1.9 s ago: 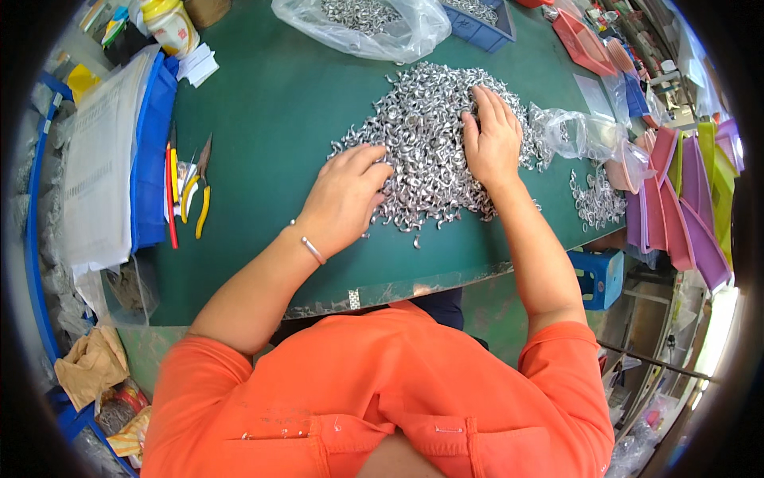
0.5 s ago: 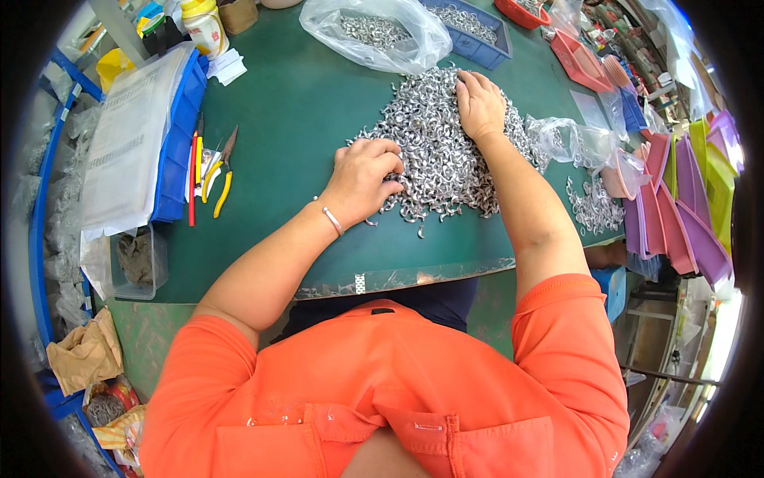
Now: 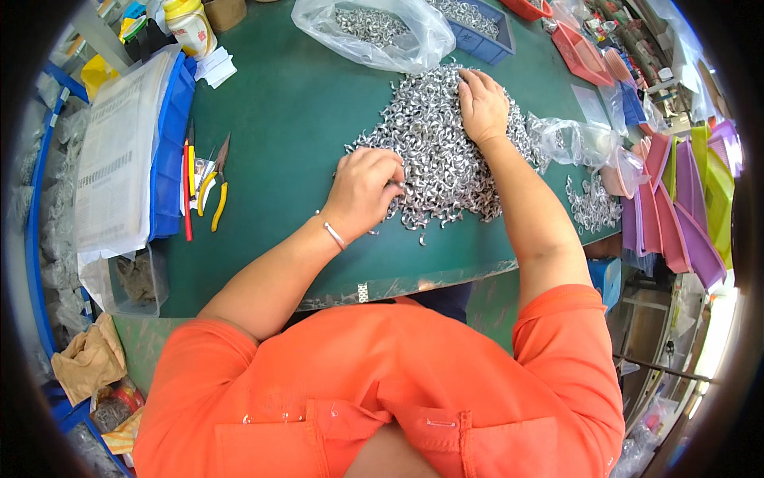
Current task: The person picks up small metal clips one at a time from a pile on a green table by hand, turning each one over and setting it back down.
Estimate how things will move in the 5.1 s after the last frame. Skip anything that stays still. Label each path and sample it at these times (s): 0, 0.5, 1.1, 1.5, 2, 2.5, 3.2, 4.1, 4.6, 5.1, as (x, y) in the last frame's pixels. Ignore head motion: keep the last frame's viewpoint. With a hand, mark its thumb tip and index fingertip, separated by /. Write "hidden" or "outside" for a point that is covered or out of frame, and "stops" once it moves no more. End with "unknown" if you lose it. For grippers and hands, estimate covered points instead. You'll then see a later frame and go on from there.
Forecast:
small curved metal clip: hidden hidden hidden hidden hidden (424, 230) (414, 232) (414, 245) (414, 255) (397, 262)
left hand: (396, 188)/(396, 180) (386, 178)/(380, 152) (364, 157)/(372, 142) (351, 225)/(350, 169) (381, 216)/(391, 173) (384, 210)/(391, 202) (405, 234)/(406, 230) (403, 249)/(405, 228) (400, 258)/(407, 245) (381, 260)/(388, 255)
right hand: (462, 83)/(462, 71) (418, 207)/(429, 156) (430, 109)/(434, 98) (397, 192)/(387, 180) (429, 225)/(422, 208) (430, 238)/(438, 224) (413, 243)/(429, 229) (412, 254)/(431, 256) (412, 258)/(432, 256) (406, 237)/(415, 237)

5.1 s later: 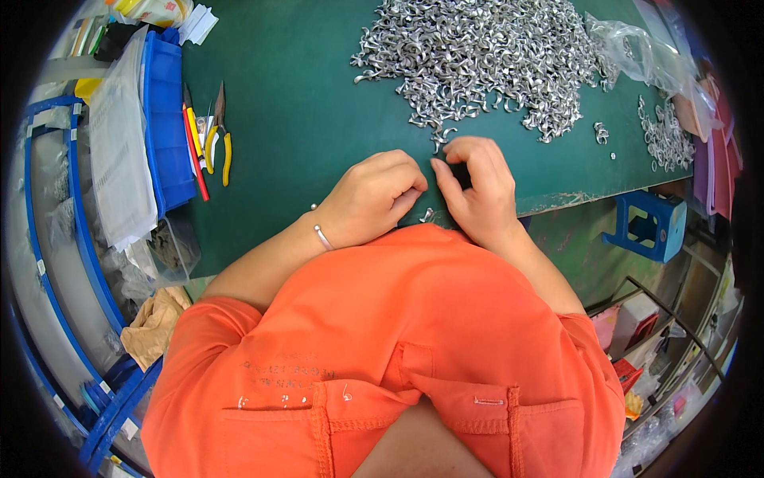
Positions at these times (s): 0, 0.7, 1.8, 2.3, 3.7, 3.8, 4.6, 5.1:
small curved metal clip: hidden hidden (476, 145) (474, 146) (461, 160) (462, 162) (460, 171) (443, 184)
left hand: (414, 192)/(421, 186) (433, 181)/(431, 158) (434, 394)/(449, 397) (395, 151)/(402, 135) (451, 162)/(454, 155) (449, 164)/(453, 157) (447, 176)/(452, 166) (423, 193)/(424, 187)
right hand: (443, 162)/(452, 163) (454, 165)/(467, 167) (504, 148)/(496, 139) (486, 152)/(490, 140) (464, 171)/(485, 150) (464, 171)/(487, 151) (468, 181)/(498, 161) (456, 145)/(468, 145)

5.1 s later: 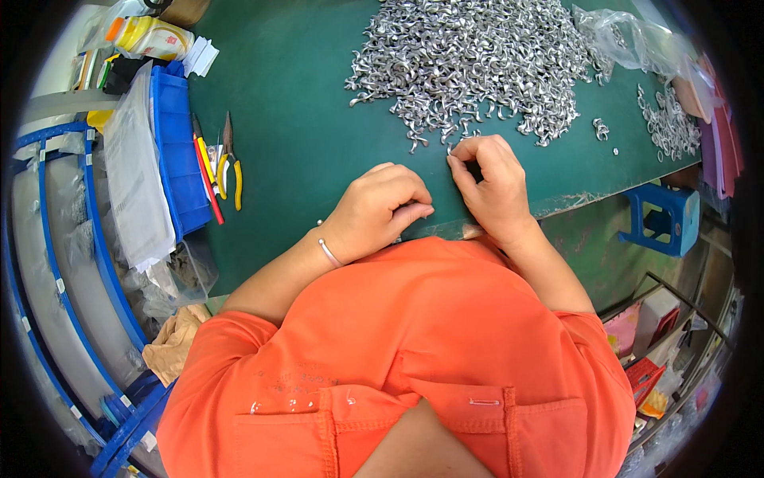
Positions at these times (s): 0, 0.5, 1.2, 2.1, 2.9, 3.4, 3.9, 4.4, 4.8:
small curved metal clip: (440, 198) (425, 212) (425, 212) (425, 212) hidden hidden hidden hidden hidden
small curved metal clip: (450, 149) (447, 177) (448, 176) (433, 195) hidden hidden hidden hidden hidden
small curved metal clip: hidden hidden hidden hidden (446, 166) (450, 177) (447, 177) (453, 181) (429, 196)
left hand: (424, 207)/(424, 201) (435, 172)/(441, 164) (432, 188)/(431, 179) (430, 202)/(430, 192) (436, 179)/(440, 167) (437, 191)/(440, 177) (437, 184)/(434, 167) (442, 193)/(439, 167) (419, 192)/(423, 188)
right hand: (454, 157)/(464, 157) (452, 182)/(471, 176) (455, 184)/(477, 172) (469, 176)/(479, 180) (454, 172)/(479, 160) (455, 185)/(485, 172) (450, 187)/(478, 174) (456, 186)/(486, 175) (493, 147)/(494, 147)

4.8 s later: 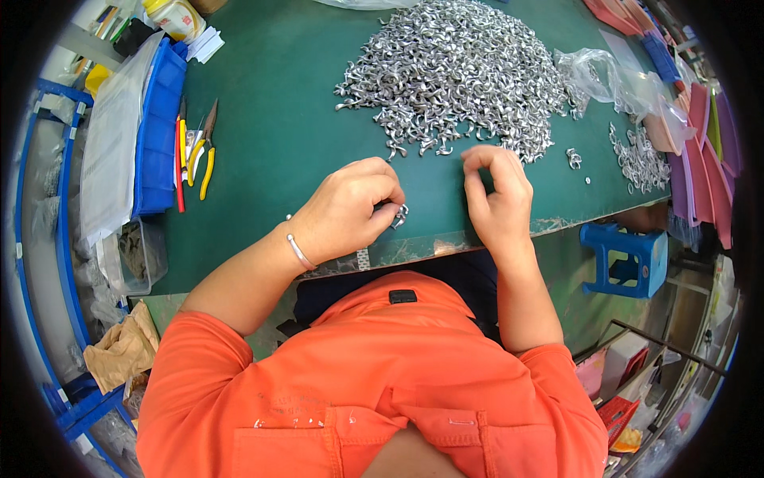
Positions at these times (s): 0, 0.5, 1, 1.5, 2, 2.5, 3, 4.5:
small curved metal clip: hidden (415, 182) (419, 184) (409, 198) hidden hidden hidden hidden
small curved metal clip: hidden hidden hidden hidden (424, 157) (418, 171) hidden hidden
left hand: (393, 205)/(397, 201) (408, 176)/(412, 163) (406, 197)/(406, 180) (389, 204)/(396, 204) (386, 184)/(396, 182) (406, 181)/(410, 168) (381, 174)/(390, 167) (416, 191)/(420, 167)
right hand: (471, 167)/(472, 165) (424, 190)/(436, 192) (424, 190)/(444, 184) (423, 207)/(431, 208) (435, 158)/(440, 156) (426, 174)/(444, 173) (516, 121)/(520, 132) (426, 191)/(443, 193)

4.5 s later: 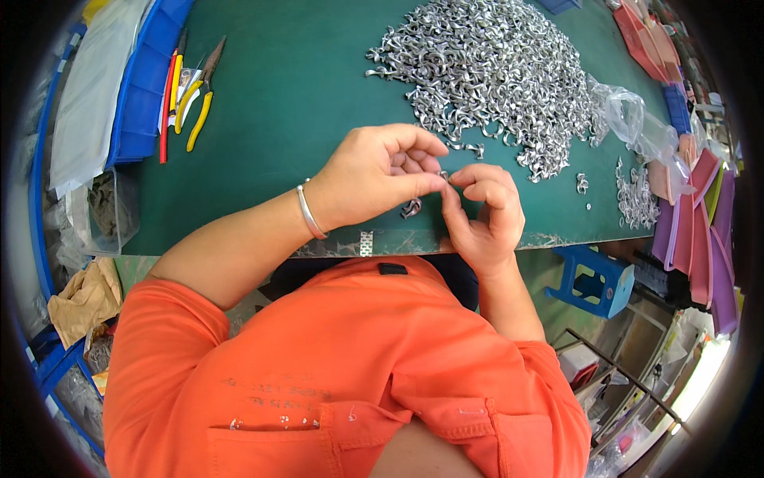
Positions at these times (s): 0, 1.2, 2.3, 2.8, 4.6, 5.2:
left hand: (435, 182)/(441, 156) (424, 171)/(421, 163) (426, 180)/(429, 168) (431, 187)/(435, 172) (427, 185)/(437, 173) (410, 155)/(421, 136)
right hand: (443, 184)/(466, 193) (582, 138)/(590, 151) (457, 173)/(479, 187) (447, 190)/(472, 195) (435, 187)/(459, 190) (576, 124)/(572, 109)

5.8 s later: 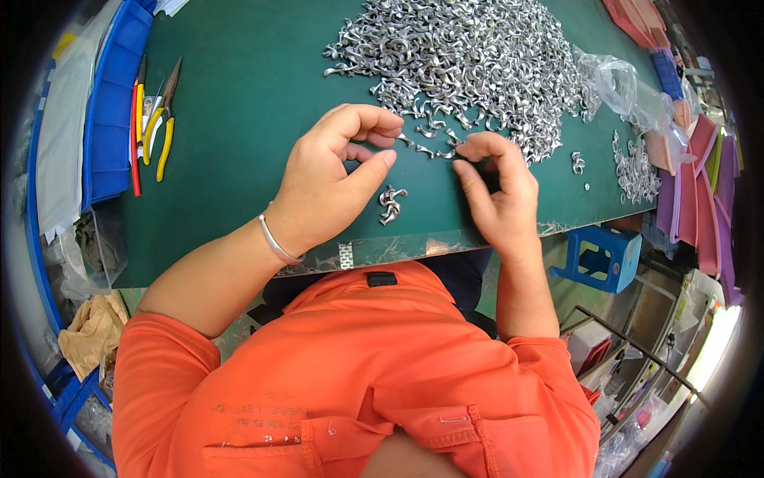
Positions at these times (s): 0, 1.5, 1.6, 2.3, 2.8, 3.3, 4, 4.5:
small curved metal clip: (445, 154) (419, 179) (418, 183) (402, 200) (402, 200) hidden hidden hidden
small curved metal clip: (425, 151) (425, 151) (425, 151) (425, 160) (413, 174) (423, 182) hidden hidden
small curved metal clip: (405, 140) (405, 140) (405, 140) (405, 140) (405, 140) (405, 140) (403, 141) (411, 164)
left hand: (388, 157)/(395, 122) (395, 187)/(400, 186) (396, 186)/(402, 189) (388, 187)/(399, 177) (396, 181)/(402, 169) (403, 198)/(407, 177) (382, 163)/(387, 148) (397, 174)/(403, 154)
right hand: (464, 161)/(471, 141) (436, 185)/(463, 171) (459, 169)/(475, 160) (428, 168)/(447, 159) (413, 186)/(445, 169) (423, 185)/(454, 182) (415, 153)/(425, 151) (414, 172)/(439, 170)

